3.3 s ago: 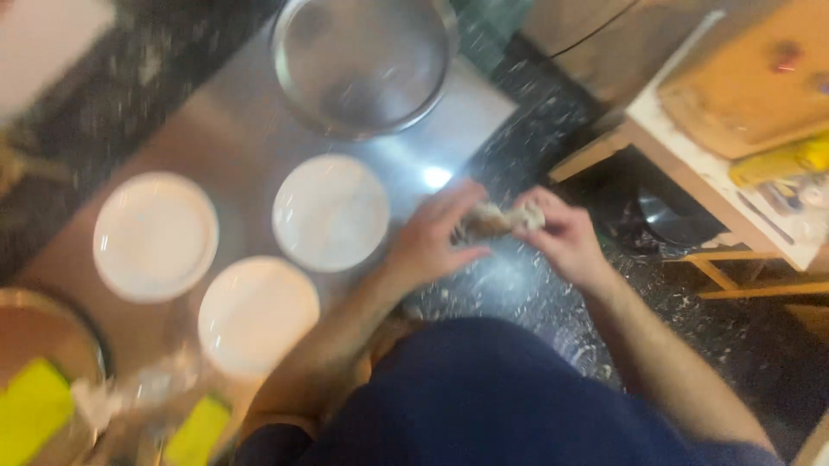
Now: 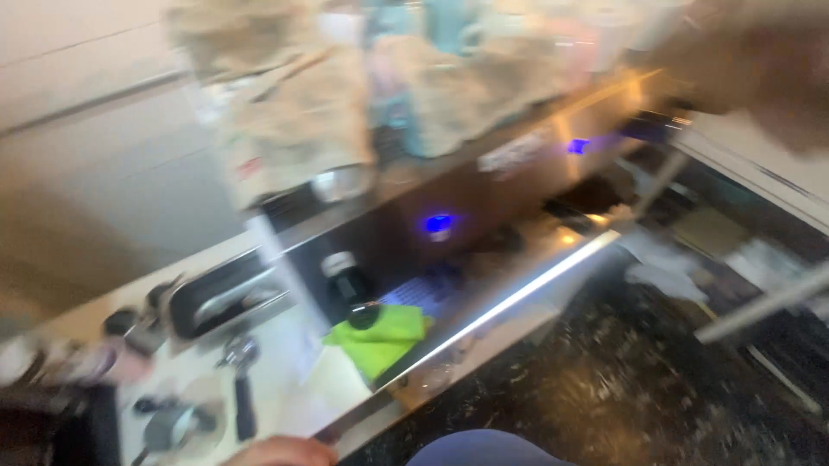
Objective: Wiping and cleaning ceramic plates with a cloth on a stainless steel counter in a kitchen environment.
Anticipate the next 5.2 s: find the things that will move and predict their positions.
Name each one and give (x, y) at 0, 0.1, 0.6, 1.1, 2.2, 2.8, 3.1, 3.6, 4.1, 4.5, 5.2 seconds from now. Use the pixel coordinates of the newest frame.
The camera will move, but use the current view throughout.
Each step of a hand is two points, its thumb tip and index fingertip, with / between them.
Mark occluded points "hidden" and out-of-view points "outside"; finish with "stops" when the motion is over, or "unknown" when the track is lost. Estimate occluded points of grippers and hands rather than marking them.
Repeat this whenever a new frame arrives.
stained beige cloth: hidden (740, 280) outside outside hidden hidden hidden hidden hidden hidden hidden
left hand: outside/(332, 448) (373, 458)/(395, 433) outside outside unknown
right hand: (796, 237)/(772, 217) (784, 299)/(759, 278) outside outside unknown

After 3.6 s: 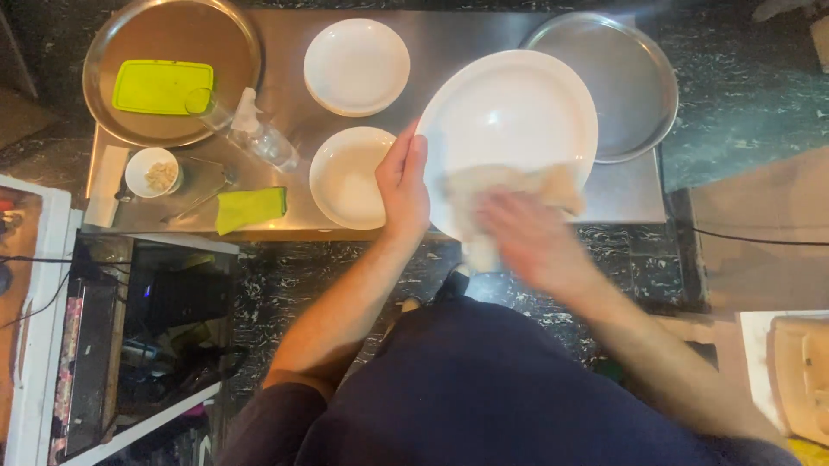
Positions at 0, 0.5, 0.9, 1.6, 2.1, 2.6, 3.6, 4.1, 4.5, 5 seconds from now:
stained beige cloth: (508, 205) (617, 228) outside outside outside outside outside outside outside outside
white ceramic plate: (506, 145) (588, 152) (785, 166) outside outside outside outside outside outside outside
left hand: (420, 137)/(425, 118) (501, 142)/(501, 123) (683, 145)/(676, 127) (767, 15)/(755, 4) outside outside outside outside outside (476, 28)/(478, 33)
right hand: (496, 237)/(475, 206) (601, 276)/(581, 248) (769, 208)/(793, 168) outside outside outside outside outside outside outside

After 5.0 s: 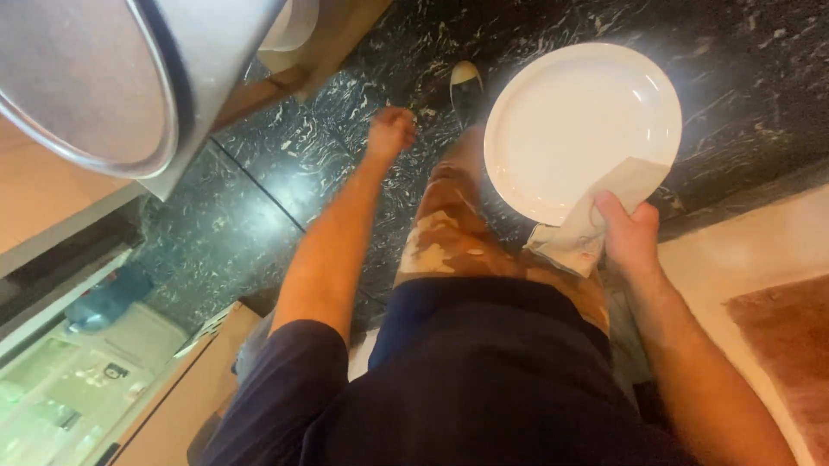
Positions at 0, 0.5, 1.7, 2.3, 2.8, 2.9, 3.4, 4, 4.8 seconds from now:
stained beige cloth: (596, 217) (545, 182) (567, 149) (549, 141) (560, 133) (575, 85) outside outside (182, 453)
white ceramic plate: (583, 135) (514, 111) hidden hidden hidden hidden hidden hidden hidden
left hand: (411, 117)/(411, 118) (436, 147)/(448, 141) unknown
right hand: (590, 195)/(600, 201) (529, 159)/(541, 164) (563, 137)/(569, 140) (545, 130)/(551, 136) (577, 106)/(582, 144) (597, 57)/(593, 99) outside unknown

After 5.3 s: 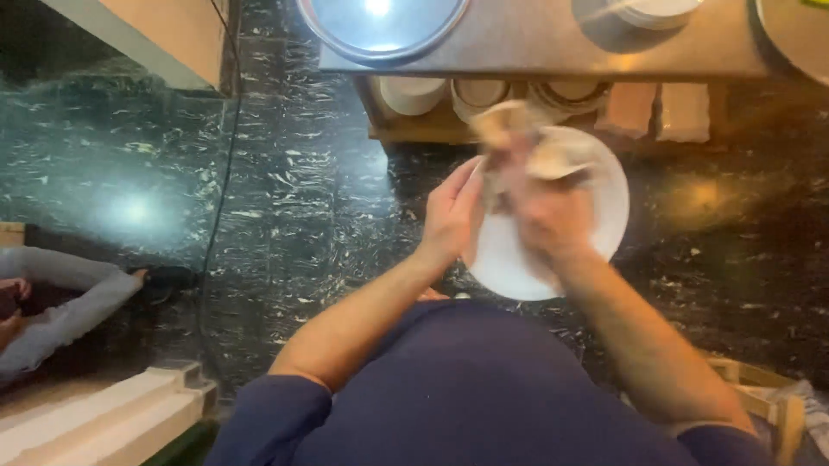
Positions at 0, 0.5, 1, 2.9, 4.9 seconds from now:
stained beige cloth: (531, 153) (507, 219) (444, 253) (423, 125) outside
white ceramic plate: (545, 214) (438, 235) (416, 194) hidden hidden
left hand: (481, 167)/(488, 151) (370, 216)/(374, 205) (365, 192)/(368, 185) (423, 211)/(422, 203) (139, 14)/(143, 18)
right hand: (521, 169)/(504, 142) (506, 220)/(498, 212) (451, 217)/(456, 213) (421, 116)/(422, 127) outside

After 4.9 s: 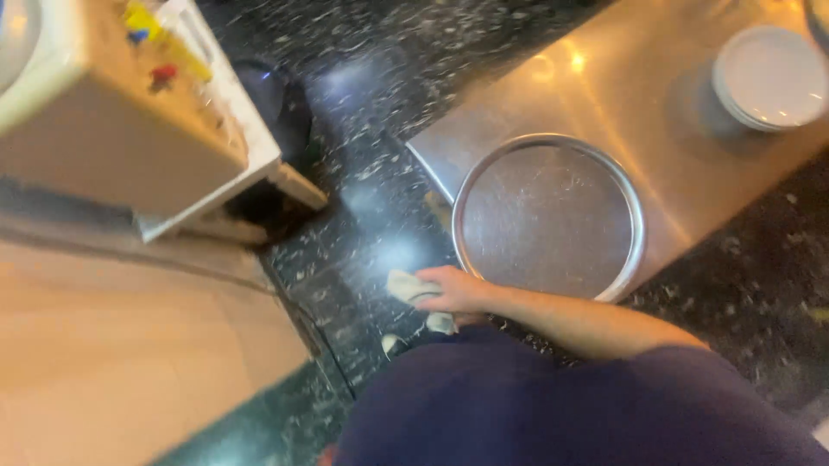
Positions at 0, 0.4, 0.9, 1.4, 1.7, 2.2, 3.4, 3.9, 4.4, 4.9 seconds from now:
stained beige cloth: (414, 293) (358, 162) outside (512, 2) (556, 7) outside (503, 2) (492, 13) (475, 27) (515, 19)
yellow-green sponge: hidden hidden outside outside outside outside (671, 73) (546, 91) (569, 88) outside
left hand: (330, 413)/(329, 410) (327, 173)/(332, 148) outside outside outside outside (631, 70)/(670, 78) (527, 49)/(540, 74) (530, 58)/(558, 79) outside
right hand: (418, 308)/(412, 292) (361, 153)/(357, 153) (436, 15)/(452, 7) (521, 6)/(526, 20) (566, 12)/(570, 26) outside (497, 6)/(499, 9) (485, 18)/(486, 20) (466, 26)/(466, 35) (517, 24)/(519, 27)

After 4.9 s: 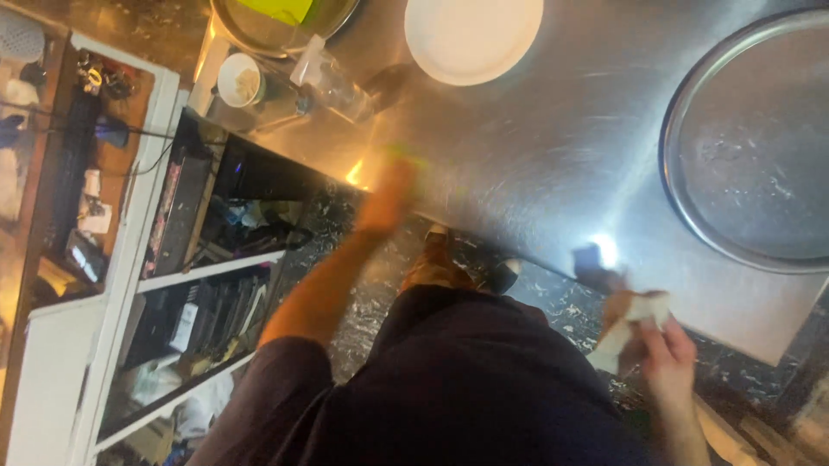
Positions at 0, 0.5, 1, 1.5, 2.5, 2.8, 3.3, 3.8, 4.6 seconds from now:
stained beige cloth: (630, 326) (537, 178) (515, 114) (487, 130) (651, 264) (664, 310) (606, 315) (602, 310) (554, 322)
white ceramic plate: (474, 22) (474, 22) (471, 24) (476, 43) (720, 164) (693, 205) (589, 227) (599, 225) (571, 185)
white ceramic plate: hidden hidden hidden outside (463, 16) (478, 4) (735, 61) (550, 72) (435, 163)
yellow-green sponge: (403, 168) (296, 140) stops
left hand: (414, 202)/(417, 167) (342, 175)/(331, 153) (420, 31)/(407, 16) (421, 46)/(409, 29) (410, 12)/(396, 5) (425, 0)/outside outside (490, 66)/(475, 33) (389, 171)/(385, 166)
right hand: (642, 321)/(631, 316) (528, 135)/(529, 148) (505, 68)/(529, 77) (491, 87)/(510, 87) (691, 228)/(679, 231) (695, 274)/(681, 268) (621, 278)/(626, 270) (616, 271)/(624, 270) (542, 284)/(550, 289)

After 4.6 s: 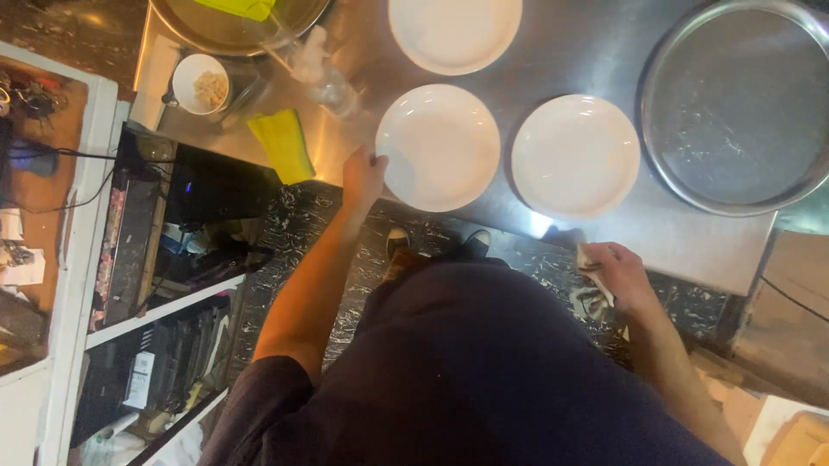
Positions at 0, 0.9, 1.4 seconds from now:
stained beige cloth: (593, 282) (531, 347) (537, 316)
clear spray bottle: (324, 78) (338, 131) (379, 220)
left hand: (387, 161)/(380, 157) (355, 125)/(354, 101) (399, 208)/(385, 199)
right hand: (579, 248)/(579, 252) (532, 330)/(527, 336) (527, 299)/(527, 303)

